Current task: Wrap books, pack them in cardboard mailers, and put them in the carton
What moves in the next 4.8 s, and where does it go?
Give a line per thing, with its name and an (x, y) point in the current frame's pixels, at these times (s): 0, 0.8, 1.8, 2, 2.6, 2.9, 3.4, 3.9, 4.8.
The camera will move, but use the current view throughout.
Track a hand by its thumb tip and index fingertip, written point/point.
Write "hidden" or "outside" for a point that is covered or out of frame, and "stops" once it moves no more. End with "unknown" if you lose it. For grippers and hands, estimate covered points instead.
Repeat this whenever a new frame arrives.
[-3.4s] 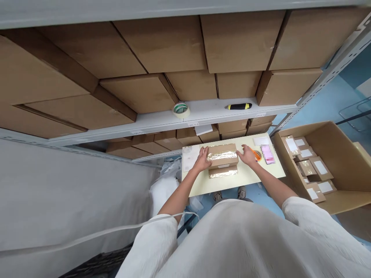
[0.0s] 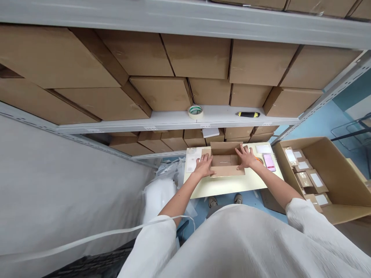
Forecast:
white wrapped book: (193, 159) (195, 159) (198, 160) (196, 160) (203, 142) (225, 146) (226, 161) (225, 159) hidden
left hand: (215, 173)/(214, 157) (196, 159)/(197, 155) (193, 164)/(188, 160) (193, 164)/(187, 161) (194, 151)/(188, 147) (214, 150)/(214, 145) (220, 154)/(221, 150) (206, 156)/(209, 152) (212, 161)/(210, 150)
right hand: (238, 170)/(236, 150) (239, 169)/(234, 147) (239, 170)/(234, 147) (239, 170)/(234, 147) (236, 170)/(234, 148) (237, 169)/(236, 147) (237, 167)/(239, 146) (249, 148)/(248, 145) (243, 152)/(240, 149)

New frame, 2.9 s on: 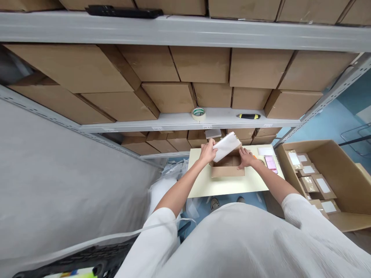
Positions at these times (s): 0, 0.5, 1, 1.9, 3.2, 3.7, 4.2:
orange and blue tape dispenser: (257, 163) (257, 163) (257, 163) hidden (255, 162) (250, 150) (234, 152)
white wrapped book: (226, 147) (227, 161) (226, 160) hidden hidden hidden hidden
left hand: (215, 149)/(215, 145) (221, 155)/(222, 151) (207, 156)/(210, 152) (213, 161)/(212, 150) (223, 166)/(224, 158) (223, 165)/(225, 157) (221, 163)/(224, 157)
right hand: (238, 170)/(237, 148) (238, 168)/(240, 147) (249, 149)/(249, 146) (243, 152)/(241, 150) (255, 167)/(255, 166) (256, 151)/(254, 153) (241, 150)/(242, 152)

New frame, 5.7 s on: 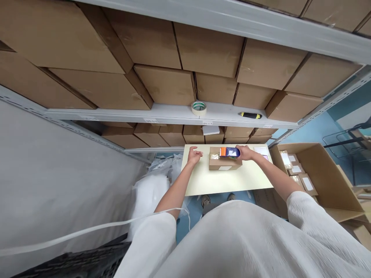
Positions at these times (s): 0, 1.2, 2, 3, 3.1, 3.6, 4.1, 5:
orange and blue tape dispenser: (230, 153) (228, 153) (244, 153) (255, 156) (252, 156) (246, 156) (246, 155) (255, 148)
left hand: (202, 153)/(197, 148) (210, 157)/(211, 150) (215, 162)/(217, 149) stops
right hand: (236, 159)/(237, 153) (233, 158)/(233, 152) (252, 158)/(249, 153) (262, 160)/(259, 156) (260, 160)/(257, 156) (252, 160)/(249, 155) (253, 158)/(249, 154) (259, 146)/(256, 149)

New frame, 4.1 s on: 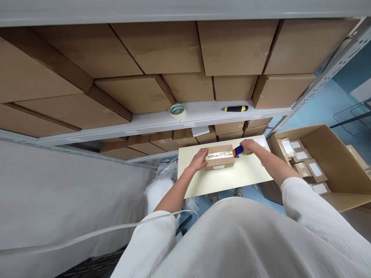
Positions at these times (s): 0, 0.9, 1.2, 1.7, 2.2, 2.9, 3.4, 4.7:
orange and blue tape dispenser: (239, 151) (245, 144) (220, 126) (204, 112) stops
left hand: (207, 162)/(208, 149) (207, 163)/(208, 149) (207, 164)/(209, 150) (208, 164)/(210, 152) (211, 164)/(217, 154) (249, 159)/(254, 153) (251, 159)/(253, 155) (258, 142)/(254, 139)
right hand: (246, 154)/(243, 149) (248, 141)/(247, 145) (227, 130)/(224, 126) (210, 115)/(207, 110) (238, 132)/(236, 126) (264, 151)/(264, 147) (260, 148)/(259, 144) (260, 141)/(259, 141)

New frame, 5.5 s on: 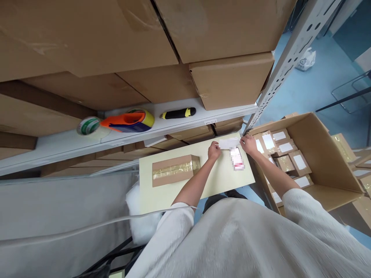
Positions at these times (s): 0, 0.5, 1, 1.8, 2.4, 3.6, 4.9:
white shipping label: (228, 143) (219, 143) (206, 146) (184, 160) (180, 164) (182, 166) (185, 166)
left hand: (219, 149)/(218, 145) (210, 147)/(208, 142) (205, 149)/(200, 143) (164, 169)/(160, 164) (157, 176)/(155, 171) (162, 180)/(168, 173) (165, 184)/(162, 173)
right hand: (241, 141)/(240, 141) (248, 142)/(247, 142) (244, 145)/(242, 138) (187, 166)/(187, 165) (176, 173)/(178, 168) (179, 172)/(180, 166) (189, 178)/(193, 166)

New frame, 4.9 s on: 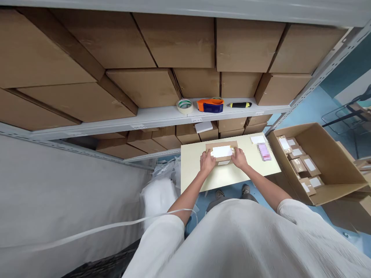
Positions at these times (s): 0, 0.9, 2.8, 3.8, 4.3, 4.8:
small cardboard mailer box: (222, 153) (289, 153) (296, 161) (292, 163) (299, 160) (307, 162)
white shipping label: (222, 151) (292, 151) (298, 160) (294, 162) (301, 159) (309, 161)
left hand: (215, 158)/(211, 150) (281, 154)/(280, 144) (289, 156)/(293, 151) (287, 161)/(290, 158) (296, 161)/(299, 157) (301, 168)/(301, 161)
right hand: (233, 155)/(234, 148) (303, 162)/(307, 154) (303, 170)/(305, 169) (294, 173)/(297, 171) (305, 173)/(306, 171) (310, 176)/(308, 171)

